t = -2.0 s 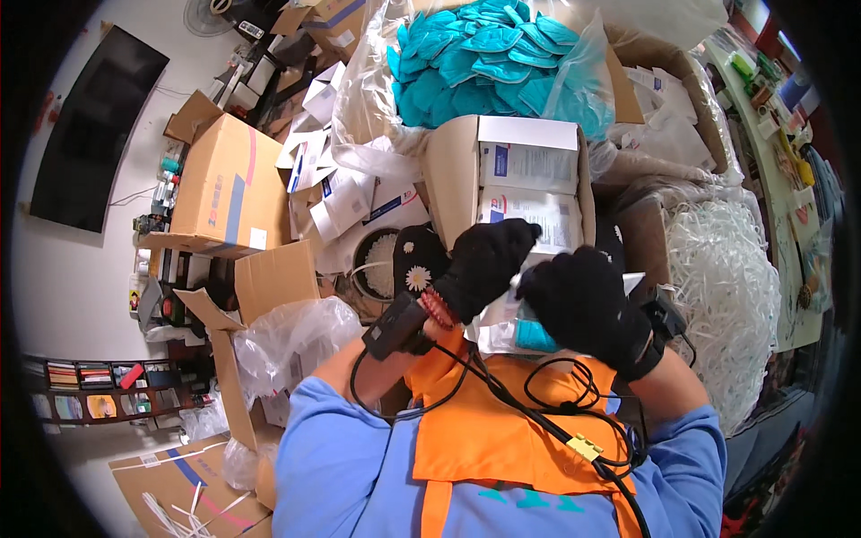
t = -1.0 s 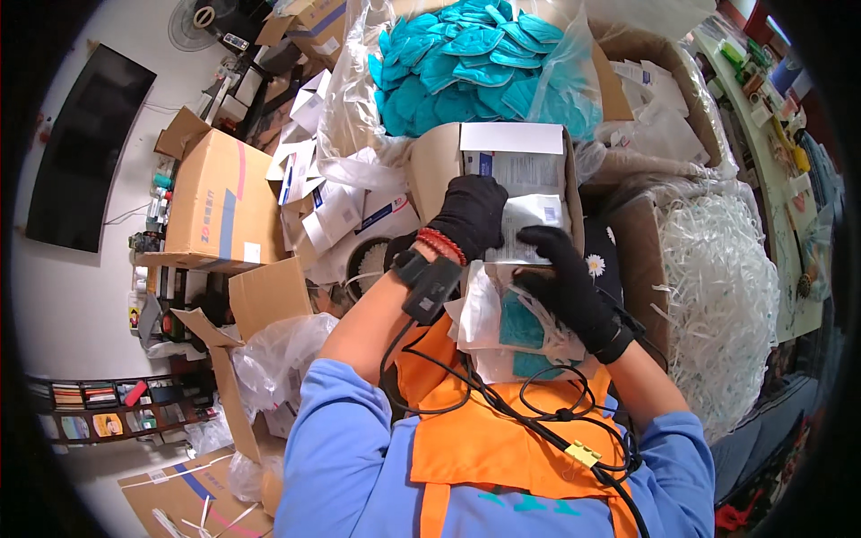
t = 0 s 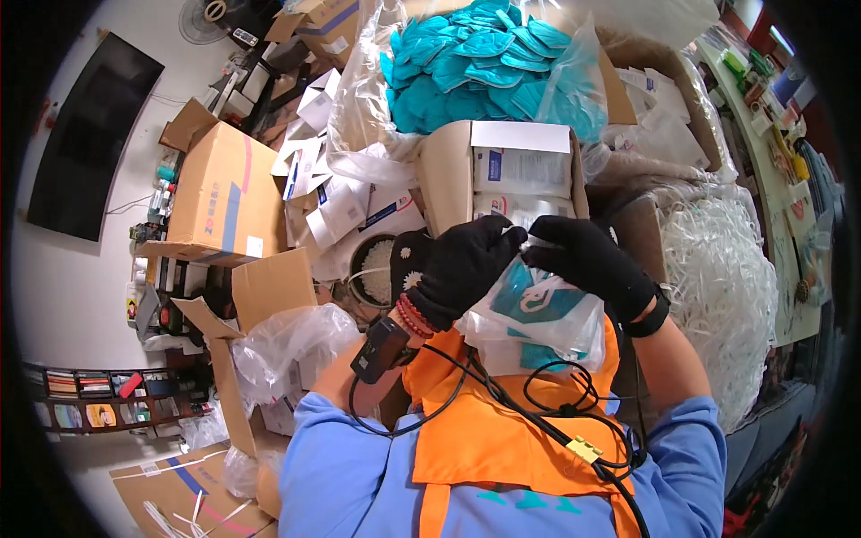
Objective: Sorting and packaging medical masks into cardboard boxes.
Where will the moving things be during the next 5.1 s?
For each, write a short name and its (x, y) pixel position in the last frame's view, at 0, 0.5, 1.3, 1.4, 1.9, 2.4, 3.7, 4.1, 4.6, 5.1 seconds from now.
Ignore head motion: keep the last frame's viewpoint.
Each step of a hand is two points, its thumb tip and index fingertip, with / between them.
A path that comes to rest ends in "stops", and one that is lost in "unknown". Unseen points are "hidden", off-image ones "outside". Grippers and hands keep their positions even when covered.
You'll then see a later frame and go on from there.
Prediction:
teal mask in a clear and white pouch: (538, 285) (542, 288) (520, 301) (518, 300) (538, 308) (538, 308) (538, 308) (538, 308) (538, 308) hidden
teal mask in a clear and white pouch: (525, 169) (525, 169) (535, 174) (538, 173) (537, 209) (521, 232) (527, 250) (548, 238) (567, 281) (563, 297)
left hand: (519, 238)/(509, 234) (516, 256)/(524, 238) (499, 170)/(501, 154) (499, 169)/(502, 153) (504, 171)/(509, 160) (516, 193)/(514, 190) (526, 198)/(519, 192) (531, 197)/(523, 197) (526, 214)/(527, 205) (510, 249)/(523, 196)
right hand: (532, 256)/(531, 242) (524, 322)/(524, 313) (506, 308)/(499, 250) (507, 308)/(501, 249) (559, 188)/(566, 152) (530, 207)/(530, 201) (546, 216)/(551, 206) (536, 246)/(538, 243) (545, 301)/(555, 302) (508, 308)/(501, 266)

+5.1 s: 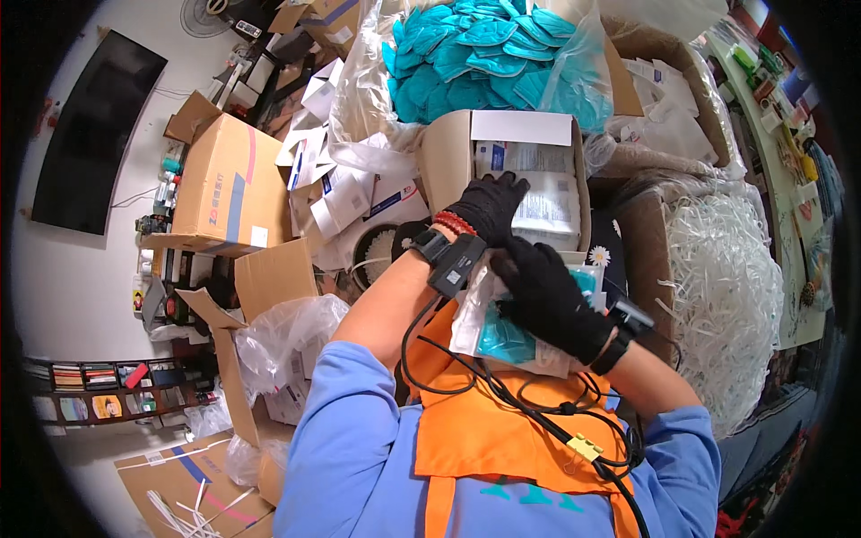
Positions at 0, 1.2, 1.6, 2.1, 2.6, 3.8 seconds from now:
teal mask in a clear and white pouch: (562, 291) (538, 310) stops
teal mask in a clear and white pouch: (545, 208) (535, 232) (539, 230) (538, 243) (539, 239) (550, 183)
left hand: (510, 241)/(525, 187) (529, 187)/(516, 186) (525, 177)/(522, 176) (542, 193)/(555, 170) (532, 196)/(519, 187) (500, 187)/(485, 141)
right hand: (506, 301)/(499, 259) (527, 200)/(531, 191) (530, 191)/(530, 186) (552, 220)/(549, 210) (534, 254)/(541, 245) (607, 196)/(607, 188)

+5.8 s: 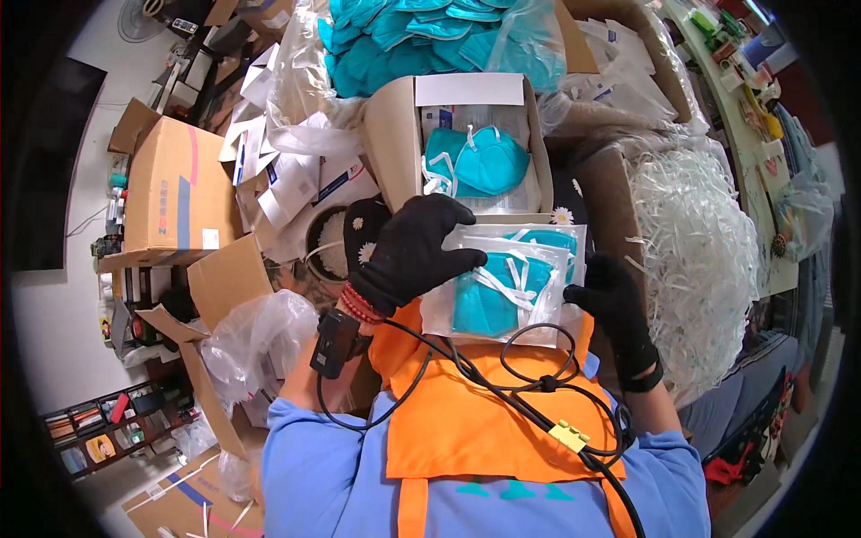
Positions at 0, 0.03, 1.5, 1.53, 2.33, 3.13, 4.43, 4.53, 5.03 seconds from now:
teal mask in a clear and white pouch: (506, 285) (505, 285) (497, 132) (497, 128) (514, 157) (523, 147) (569, 138) (570, 137) (558, 142)
left hand: (478, 258)/(467, 218) (479, 258)/(467, 218) (477, 164)/(478, 131) (482, 170)/(485, 139) (491, 174)/(483, 169) (501, 161)/(507, 152) (524, 140)/(528, 114) (525, 137)/(528, 110) (520, 131)/(517, 124)
right hand: (568, 293)/(572, 261) (566, 296)/(572, 262) (586, 136)/(585, 130) (584, 138)/(583, 130) (592, 197)/(594, 183) (593, 144)/(585, 139) (637, 161)/(629, 156) (632, 162)/(625, 157) (625, 161)/(617, 158)

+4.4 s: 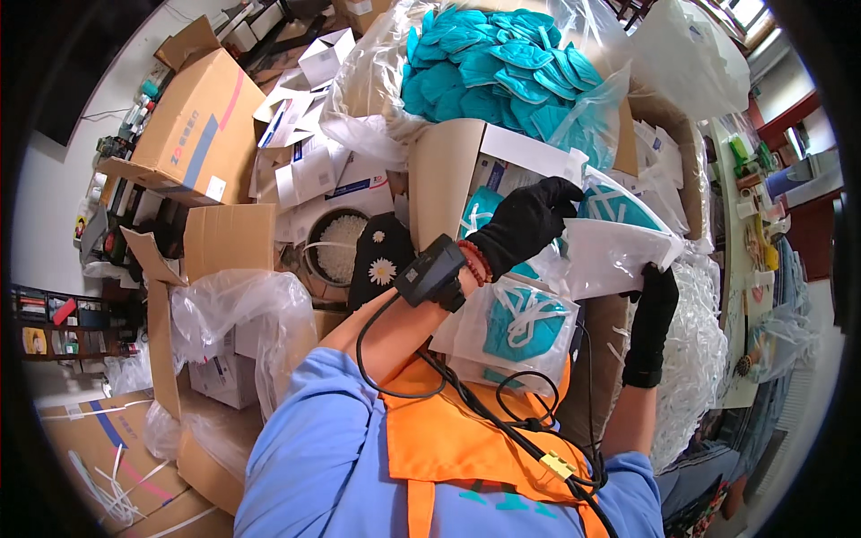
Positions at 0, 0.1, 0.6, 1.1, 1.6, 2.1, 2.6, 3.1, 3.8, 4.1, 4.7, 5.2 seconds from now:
teal mask in a clear and white pouch: (615, 234) (615, 234) (602, 235) (598, 238) (592, 236) (583, 239) (595, 241) (584, 240) (586, 235) (579, 237) (573, 246) (574, 250)
left hand: (565, 218)/(577, 197) (565, 216)/(577, 193) (562, 209)/(560, 200) (557, 217)/(552, 213) (547, 214)/(551, 197) (544, 222)/(542, 207) (551, 233)/(554, 216) (543, 228)/(545, 207) (546, 231)/(537, 225) (541, 232)/(544, 213) (529, 222)/(537, 211) (534, 231)/(542, 223)
right hand: (648, 264)/(642, 257) (644, 264)/(638, 258) (637, 261)/(631, 256) (634, 253)/(628, 243) (629, 250)/(617, 237) (611, 253)/(606, 238) (621, 258)/(614, 244) (613, 252)/(602, 241) (608, 254)/(606, 242) (605, 255)/(599, 242) stops

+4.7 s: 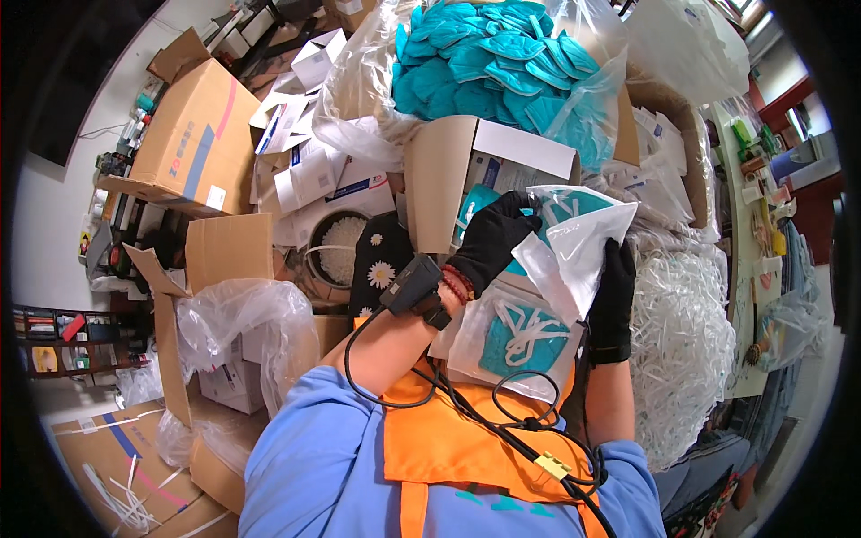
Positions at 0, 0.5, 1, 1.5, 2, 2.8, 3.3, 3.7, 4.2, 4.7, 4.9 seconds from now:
teal mask in a clear and white pouch: (574, 242) (575, 247) (587, 237) (565, 242) (656, 210) hidden hidden hidden hidden hidden hidden
stack of bagged teal masks: (518, 338) (518, 338) (518, 338) (518, 338) (518, 338) (518, 338) (513, 343) (518, 348) (594, 220) (543, 212) (551, 196)
left hand: (528, 220)/(536, 207) (533, 229)/(541, 220) (548, 230)/(547, 206) (523, 223)/(523, 207) (503, 188)/(492, 196) (491, 248)/(493, 240) (487, 309)/(484, 280) (474, 327)/(496, 280) (501, 203)/(477, 113) (532, 222)/(532, 174) (535, 214)/(528, 156)
right hand: (613, 243)/(602, 232) (609, 245)/(599, 234) (612, 253)/(594, 230) (589, 250)/(582, 233) (655, 259)/(670, 243) (661, 245)/(648, 234) (540, 359)/(558, 325) (554, 374)/(555, 347) (645, 261)/(652, 248) (577, 248)/(601, 199) (565, 226)/(592, 182)

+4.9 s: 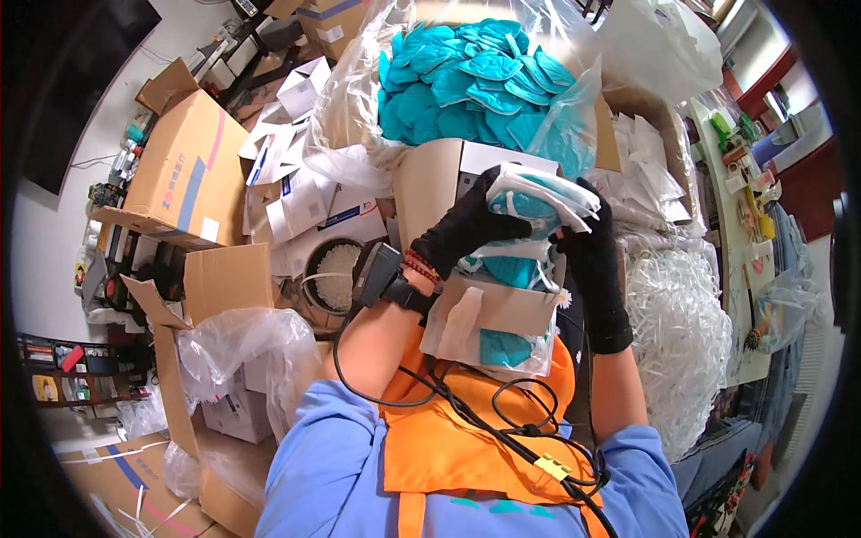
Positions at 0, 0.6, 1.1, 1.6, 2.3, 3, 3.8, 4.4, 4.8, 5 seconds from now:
stack of bagged teal masks: (538, 208) (526, 210) (539, 233) (539, 237) (595, 205) (595, 218) (608, 220) (600, 207) (621, 210) (600, 209)
left hand: (524, 227)/(514, 172) (507, 167)/(518, 162) (455, 171)/(465, 162) (474, 192)/(472, 178) (515, 234)/(512, 219) (532, 211)/(523, 197) (534, 231)/(528, 218) (540, 236)/(522, 229) (541, 228)/(534, 218) (556, 235)/(558, 229)
right hand: (553, 235)/(576, 191) (550, 212)/(557, 195) (591, 227)/(590, 214) (595, 232)/(595, 219) (657, 223)/(644, 229) (629, 244)/(642, 225) (647, 241)/(646, 231) (656, 221)/(638, 223) (660, 231)/(645, 241) (635, 231)/(628, 222)

